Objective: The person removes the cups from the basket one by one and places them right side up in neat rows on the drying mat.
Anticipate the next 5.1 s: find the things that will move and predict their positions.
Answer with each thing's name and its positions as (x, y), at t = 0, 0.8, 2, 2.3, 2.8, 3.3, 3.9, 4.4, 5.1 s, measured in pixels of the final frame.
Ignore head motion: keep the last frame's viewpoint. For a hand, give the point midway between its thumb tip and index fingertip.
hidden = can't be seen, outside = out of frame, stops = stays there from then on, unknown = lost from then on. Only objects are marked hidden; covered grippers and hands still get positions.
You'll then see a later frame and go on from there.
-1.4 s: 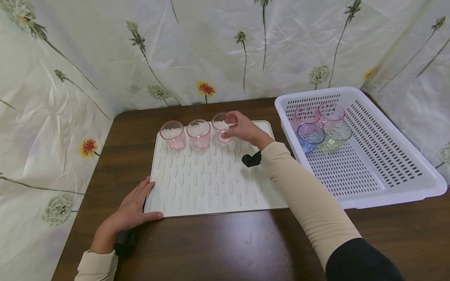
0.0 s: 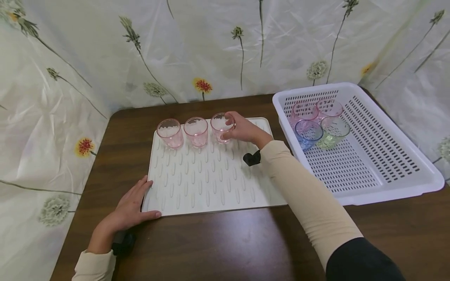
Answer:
green translucent cup: (333, 133) (333, 133) (333, 133) (333, 133) (333, 133) (333, 133) (332, 132) (333, 133) (341, 121)
right hand: (232, 126) (259, 103) (337, 123) (351, 122) (353, 123) (347, 126) (338, 131) (339, 131) (352, 117)

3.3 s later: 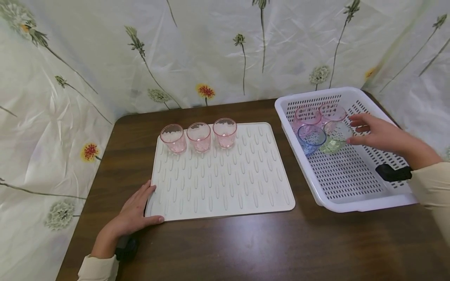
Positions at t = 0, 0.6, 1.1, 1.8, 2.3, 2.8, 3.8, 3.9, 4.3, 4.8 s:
green translucent cup: (336, 137) (335, 137) (336, 137) (344, 125) (348, 117) (344, 106) (286, 95) (279, 94) (249, 89) (246, 110)
right hand: (350, 130) (341, 135) (342, 135) (355, 122) (355, 112) (351, 100) (293, 88) (286, 86) (258, 84) (255, 106)

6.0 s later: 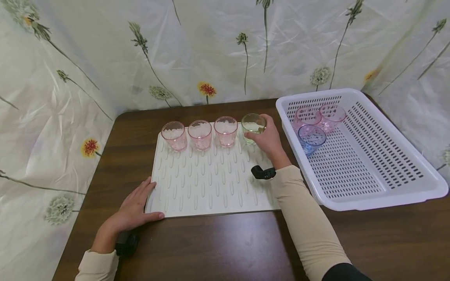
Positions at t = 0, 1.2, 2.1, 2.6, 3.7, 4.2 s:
right hand: (261, 125) (263, 122) (310, 113) (328, 119) (321, 139) (315, 139)

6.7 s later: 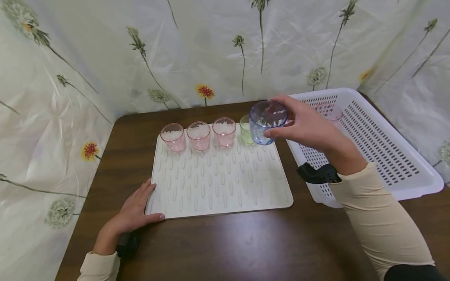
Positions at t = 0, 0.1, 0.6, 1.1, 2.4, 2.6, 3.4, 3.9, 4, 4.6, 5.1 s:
blue translucent cup: (267, 122) (253, 127) (205, 153) (192, 159) (183, 163) stops
right hand: (272, 120) (259, 124) (213, 151) (201, 155) (191, 159) (192, 159) (197, 154) (219, 143) (229, 138) (316, 103) (343, 102)

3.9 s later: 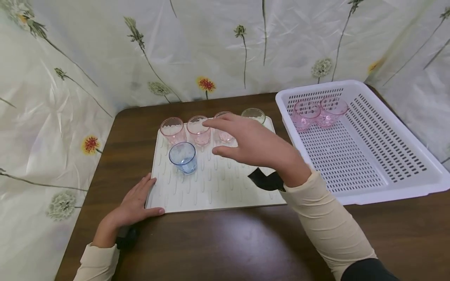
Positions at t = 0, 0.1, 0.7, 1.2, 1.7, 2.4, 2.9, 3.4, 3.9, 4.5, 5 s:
pink translucent cup: (331, 112) (331, 112) (331, 112) (331, 112) (331, 112) (331, 112) (333, 113) (334, 114) (349, 100) (350, 93) (330, 87)
right hand: (219, 139) (229, 134) (321, 97) (349, 95) (347, 101) (340, 106) (337, 108) (338, 108) (353, 94) (356, 87) (335, 82)

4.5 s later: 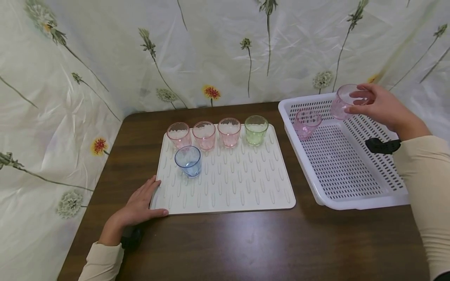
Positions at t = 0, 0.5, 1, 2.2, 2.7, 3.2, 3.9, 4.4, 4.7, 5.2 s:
pink translucent cup: (347, 101) (329, 96) (296, 99) (236, 128) (216, 147) (218, 156) stops
right hand: (355, 97) (335, 92) (301, 96) (245, 126) (225, 145) (226, 152) (226, 155) (226, 154) (230, 146) (259, 136)

